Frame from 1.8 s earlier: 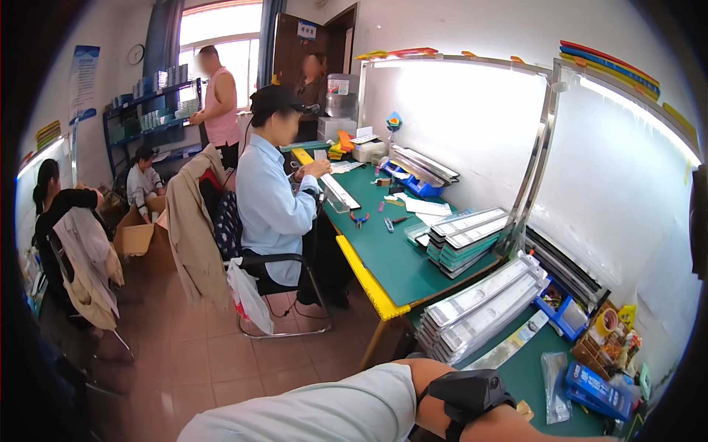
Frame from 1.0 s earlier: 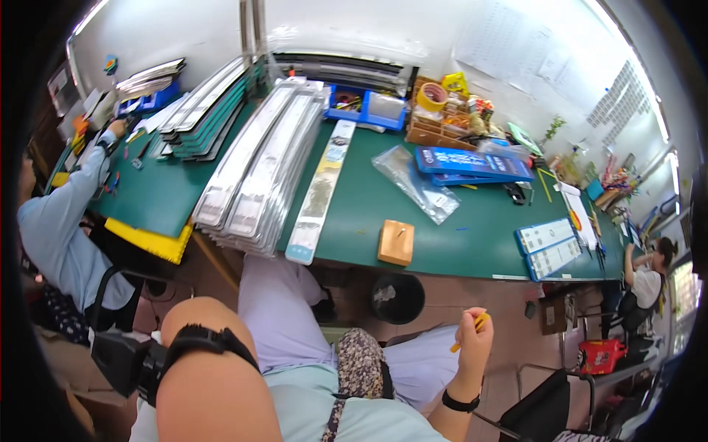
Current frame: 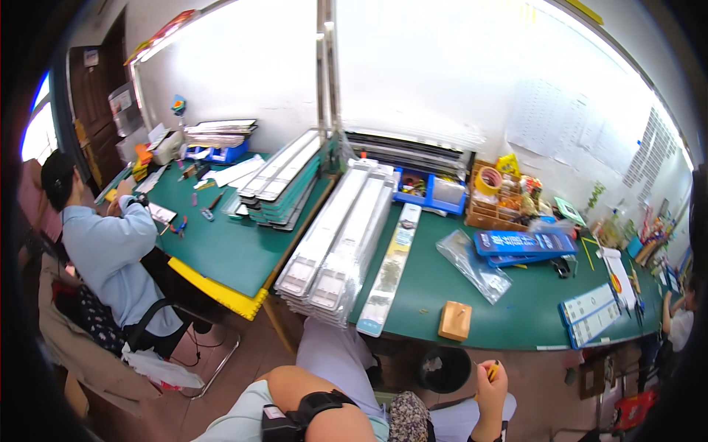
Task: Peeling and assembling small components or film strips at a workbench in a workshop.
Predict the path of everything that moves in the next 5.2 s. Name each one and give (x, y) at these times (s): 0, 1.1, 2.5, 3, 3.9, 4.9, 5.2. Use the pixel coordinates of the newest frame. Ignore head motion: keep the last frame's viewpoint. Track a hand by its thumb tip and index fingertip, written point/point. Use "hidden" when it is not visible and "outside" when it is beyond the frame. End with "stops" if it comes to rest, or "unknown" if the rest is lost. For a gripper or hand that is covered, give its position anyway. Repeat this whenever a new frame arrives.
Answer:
yellow utility knife: (492, 372) (480, 373) (471, 396) (460, 414) (459, 420) (479, 424) (473, 436)
tiny thin pin-like component: hidden hidden (437, 378) (445, 409) (437, 412) (441, 430) (439, 435)
right hand: (480, 369)/(481, 371) (465, 373)/(460, 379) (452, 395)/(466, 383) (441, 410)/(456, 392) (435, 410)/(450, 398) outside/(452, 420) outside/(437, 433)

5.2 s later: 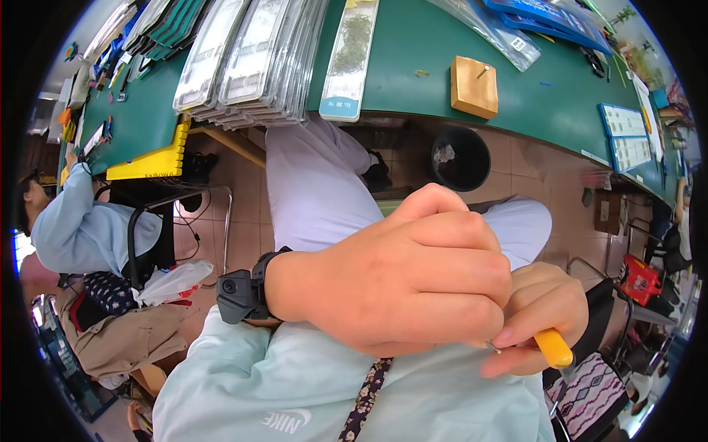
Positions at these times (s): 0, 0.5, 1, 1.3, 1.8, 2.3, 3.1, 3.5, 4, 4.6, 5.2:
yellow utility knife: (552, 347) (539, 360) (522, 325) (514, 312) (518, 301) (549, 305) (555, 309) (550, 281) (543, 289) (545, 299) (562, 304)
tiny thin pin-like component: (493, 348) (495, 337) (497, 325) (498, 323) (500, 307) (501, 294) hidden hidden hidden hidden hidden
left hand: (473, 324)/(479, 324) (463, 326)/(468, 323) (474, 329)/(470, 320) (471, 330)/(470, 319) (474, 316)/(474, 307) (467, 302)/(472, 293) (473, 274)/(494, 266) (475, 291)/(490, 284) (487, 319)/(485, 303) (487, 322)/(485, 311) (478, 316)/(475, 303)
right hand: (474, 373)/(489, 340) (471, 381)/(501, 354) (471, 339)/(500, 302) (477, 292)/(504, 269) (478, 280)/(517, 252) (489, 281)/(519, 255) (504, 290)/(513, 273) (501, 302)/(511, 295) (497, 324)/(506, 314) (491, 329)/(502, 322) (500, 330)/(508, 314)

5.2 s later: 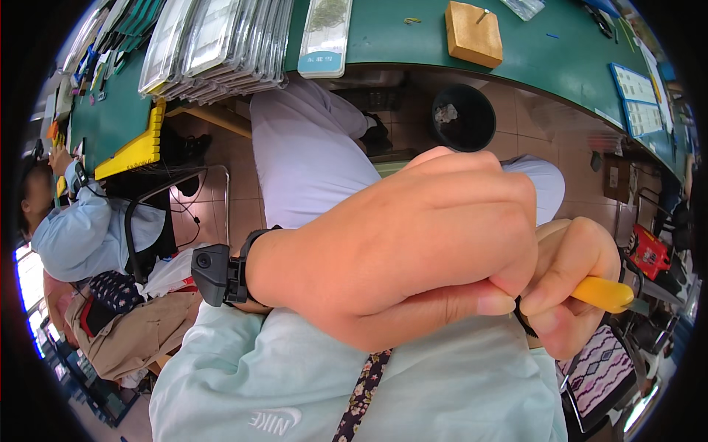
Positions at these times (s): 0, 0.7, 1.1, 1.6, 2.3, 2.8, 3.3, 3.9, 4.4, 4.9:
yellow utility knife: (601, 293) (585, 327) (586, 325) (579, 325) (570, 329) (588, 307) (582, 308) (582, 257) stops
left hand: (499, 310)/(495, 291) (504, 319)/(492, 296) (498, 293)/(489, 279) (493, 274)/(485, 268) (490, 274)/(480, 267) (489, 281)/(476, 270) (492, 276)/(490, 268) (496, 267)/(502, 263) (495, 271)/(495, 266) (489, 276)/(490, 266)
right hand: (523, 321)/(535, 304) (518, 325)/(509, 315) (529, 311)/(519, 293) (526, 296)/(523, 279) (511, 293)/(511, 275) (523, 306)/(530, 280) (521, 301)/(524, 281) (521, 287)/(535, 270) (509, 297)/(524, 267) (509, 300)/(521, 266)

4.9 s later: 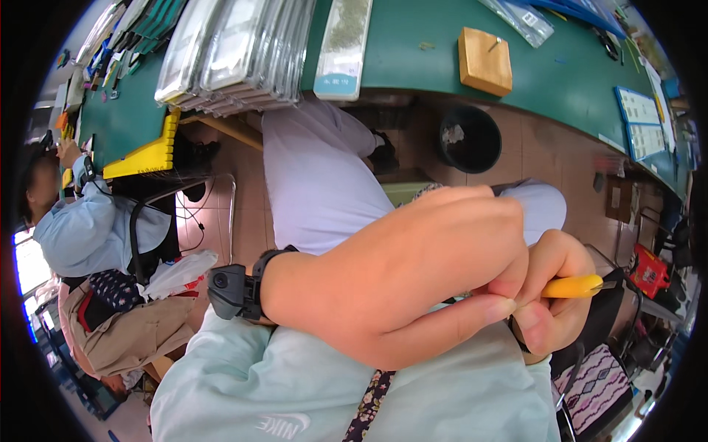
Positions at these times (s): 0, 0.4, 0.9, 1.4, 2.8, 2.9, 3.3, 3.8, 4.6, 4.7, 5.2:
yellow utility knife: (571, 287) (558, 285) (543, 283) (518, 293) (558, 317) (558, 315) (659, 275) (554, 323) (564, 339) (559, 334) (558, 321)
tiny thin pin-like component: hidden hidden hidden hidden (542, 341) (544, 336) (538, 329) (547, 333) (539, 336) (537, 337) (535, 354)
left hand: (490, 306)/(491, 297) (496, 300)/(488, 292) (494, 274)/(491, 266) (479, 269)/(470, 258) (538, 335)/(501, 348) (539, 330)/(500, 348) (532, 320)/(506, 327) (510, 324)/(524, 320) (508, 312)/(523, 330) (511, 313)/(521, 330) (513, 329)/(509, 343)
right hand: (506, 326)/(519, 295) (503, 320)/(521, 281) (499, 271)/(517, 265) (486, 277)/(508, 269) (517, 289)/(552, 269) (517, 285)/(554, 262) (649, 257)/(657, 216) (505, 281)/(561, 258) (514, 295)/(571, 270) (508, 287)/(567, 266) (504, 280)/(554, 256)

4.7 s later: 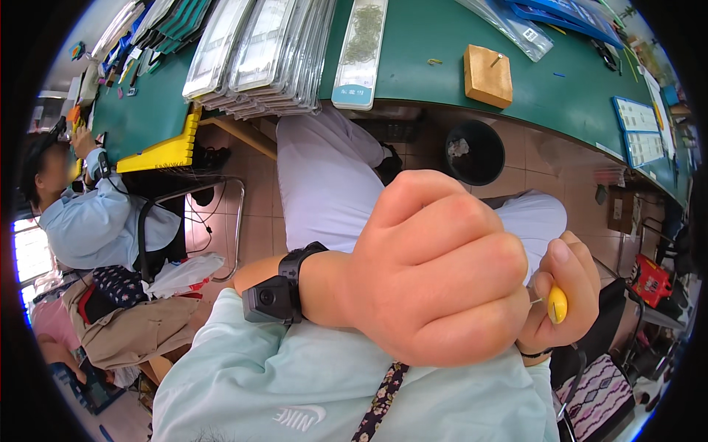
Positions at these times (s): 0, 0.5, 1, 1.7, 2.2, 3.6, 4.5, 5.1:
yellow utility knife: (556, 304) (556, 294) (553, 306) (555, 303) (550, 297) (536, 326) (536, 297) (542, 264)
tiny thin pin-like component: (535, 302) (535, 316) (535, 321) (538, 311) (535, 311) (525, 320) (522, 302) (528, 260)
left hand: (510, 285)/(520, 290) (514, 298)/(510, 303) (517, 300)/(510, 306) (524, 302)/(512, 297) (521, 301)/(510, 295) (510, 309)/(503, 304) (493, 307)/(504, 301) (500, 269)/(510, 264)
right hand: (507, 267)/(557, 236) (504, 262)/(545, 230) (503, 267)/(551, 240) (502, 270)/(547, 240) (500, 264)/(546, 234) (478, 296)/(522, 271) (488, 266)/(526, 236) (505, 244)/(542, 210)

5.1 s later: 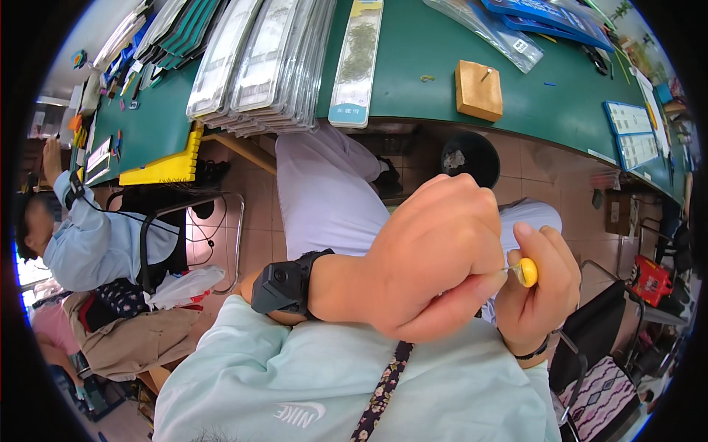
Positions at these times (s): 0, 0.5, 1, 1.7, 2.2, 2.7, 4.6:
yellow utility knife: (527, 272) (593, 266) (567, 301) (602, 273) (545, 313) (543, 313) (574, 297)
tiny thin pin-like component: (510, 269) (495, 262) (521, 287) (491, 277) (500, 292) hidden (500, 279)
left hand: (484, 278)/(492, 273) (470, 273)/(471, 271) (480, 285)/(498, 274) (453, 272)/(473, 268) (472, 290)/(481, 280) (480, 273)/(488, 262) (476, 283)/(475, 277)
right hand: (492, 255)/(523, 222) (570, 243)/(588, 222) (506, 293)/(529, 266) (571, 247)/(592, 227) (488, 293)/(507, 272) (488, 279)/(509, 261) (515, 290)/(560, 261)

